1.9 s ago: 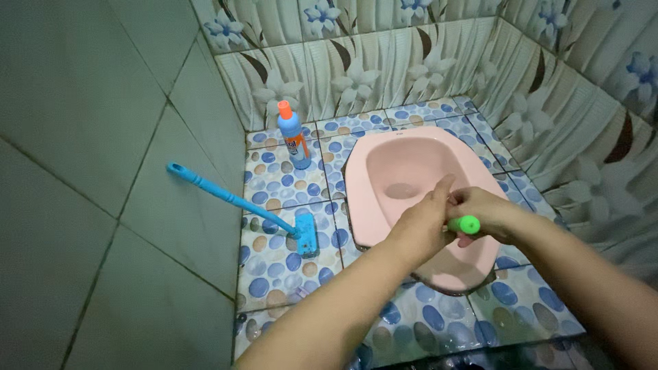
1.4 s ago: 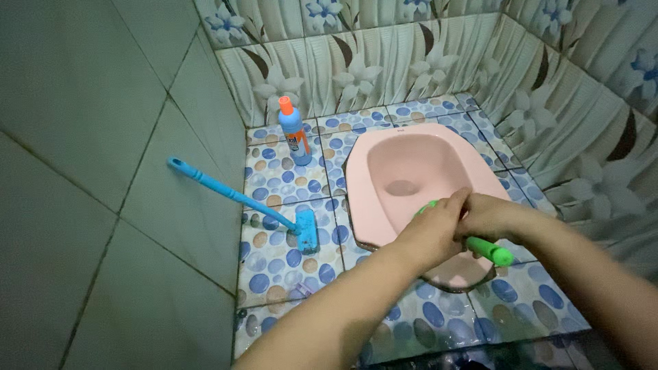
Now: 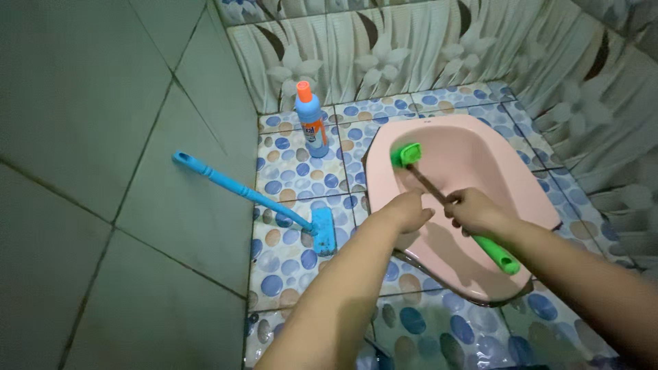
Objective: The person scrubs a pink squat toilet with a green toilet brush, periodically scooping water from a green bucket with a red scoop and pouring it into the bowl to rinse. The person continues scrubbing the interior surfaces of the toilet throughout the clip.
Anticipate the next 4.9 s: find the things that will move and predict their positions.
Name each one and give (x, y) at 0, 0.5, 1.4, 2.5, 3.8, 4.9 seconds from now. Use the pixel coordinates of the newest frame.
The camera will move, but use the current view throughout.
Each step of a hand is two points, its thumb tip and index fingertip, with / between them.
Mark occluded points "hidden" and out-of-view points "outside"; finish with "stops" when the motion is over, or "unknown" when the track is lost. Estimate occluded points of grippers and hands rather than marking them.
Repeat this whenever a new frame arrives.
green toilet brush: (448, 203) (446, 193) (457, 179) (454, 192) (454, 186) (448, 205)
left hand: (431, 214)/(420, 193) (429, 217)/(419, 192) (432, 223)/(421, 199) (435, 225)/(425, 200) (441, 227)/(432, 203) (440, 227)/(431, 203)
right hand: (448, 212)/(446, 212) (444, 198)/(442, 201) (459, 181)/(455, 189) (456, 192)/(454, 200) (455, 187)/(452, 196) (447, 205)/(445, 212)

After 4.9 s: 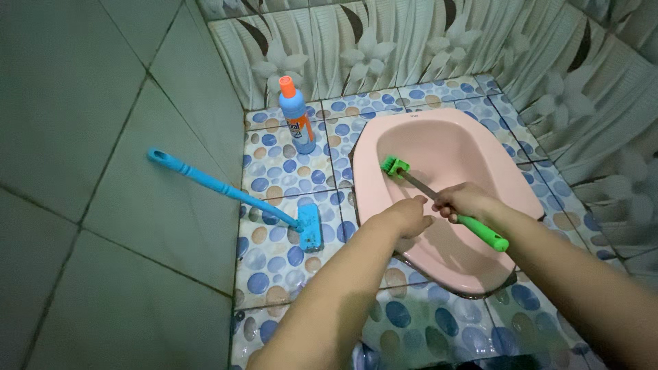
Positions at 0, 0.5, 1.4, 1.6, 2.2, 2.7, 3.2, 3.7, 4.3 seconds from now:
green toilet brush: (439, 199) (440, 193) (440, 204) (441, 191) (445, 202) (447, 206) (461, 194) (454, 204) (450, 213)
right hand: (437, 200)/(436, 206) (438, 196)/(436, 203) (439, 208)/(437, 214) (441, 196)/(437, 200) (442, 203)/(440, 210) (447, 211)/(445, 216) (461, 199)/(453, 198) (451, 209)/(449, 211) (451, 220)/(451, 220)

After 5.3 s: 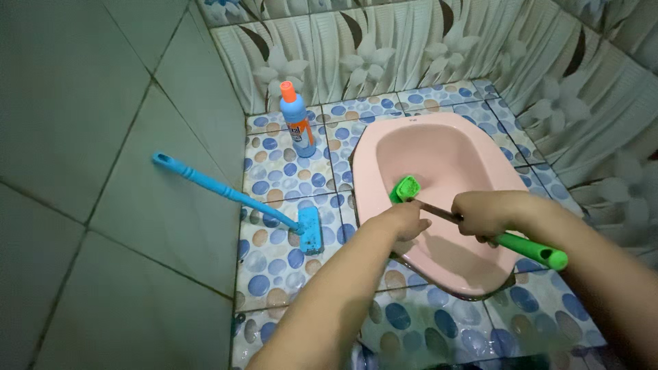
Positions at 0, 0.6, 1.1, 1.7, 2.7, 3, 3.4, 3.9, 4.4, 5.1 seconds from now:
green toilet brush: (463, 221) (458, 221) (468, 231) (474, 240) (471, 230) (471, 223) (475, 237) (474, 229) (474, 228) (477, 233)
right hand: (467, 230)/(467, 229) (464, 230)/(465, 232) (477, 237)/(472, 237) (482, 249)/(479, 245) (477, 239)/(465, 228) (478, 233)/(474, 230) (485, 244)/(479, 241) (481, 237)/(479, 235) (483, 236)/(478, 231) (483, 241)/(476, 236)

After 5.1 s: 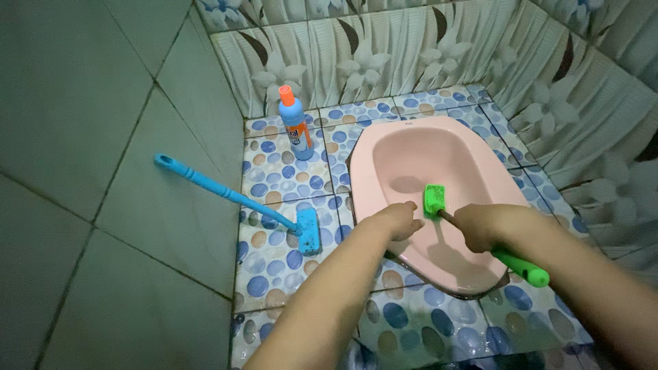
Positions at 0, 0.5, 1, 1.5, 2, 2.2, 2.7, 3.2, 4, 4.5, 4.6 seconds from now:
green toilet brush: (473, 233) (476, 222) (476, 223) (479, 220) (478, 206) (476, 199) (463, 192) (451, 189) (442, 183) (436, 180) (436, 179)
right hand: (479, 242)/(472, 237) (480, 233)/(474, 229) (478, 234)/(478, 232) (484, 227)/(474, 220) (483, 215)/(486, 217) (474, 208)/(475, 207) (465, 185)/(461, 191) (456, 188)/(452, 196) (443, 185)/(440, 187) (441, 184)/(434, 184) (441, 185)/(433, 185)

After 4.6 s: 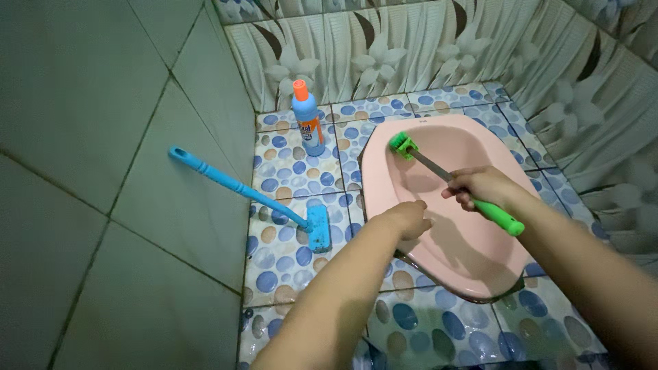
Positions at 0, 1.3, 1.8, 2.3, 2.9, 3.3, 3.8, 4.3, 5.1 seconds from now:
green toilet brush: (450, 179) (462, 183) (453, 199) (456, 192) (462, 178) (470, 180) (478, 178) (481, 165) (492, 167)
right hand: (456, 185)/(447, 184) (468, 191)/(453, 187) (458, 206)/(448, 206) (463, 201)/(454, 193) (467, 181)/(459, 182) (474, 182)/(469, 188) (476, 176)/(475, 184) (481, 169)/(480, 178) (492, 169)/(487, 177)

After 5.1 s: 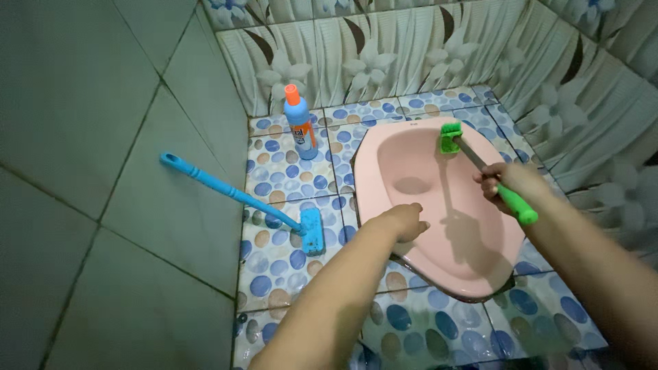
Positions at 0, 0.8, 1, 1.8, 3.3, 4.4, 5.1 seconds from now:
green toilet brush: (483, 169) (489, 173) (479, 182) (484, 178) (460, 182) (449, 173) (440, 173)
right hand: (484, 170)/(479, 178) (493, 174)/(487, 180) (482, 184)/(476, 190) (488, 178)/(483, 183) (464, 183)/(460, 190) (449, 174)/(448, 183) (443, 175)/(442, 181)

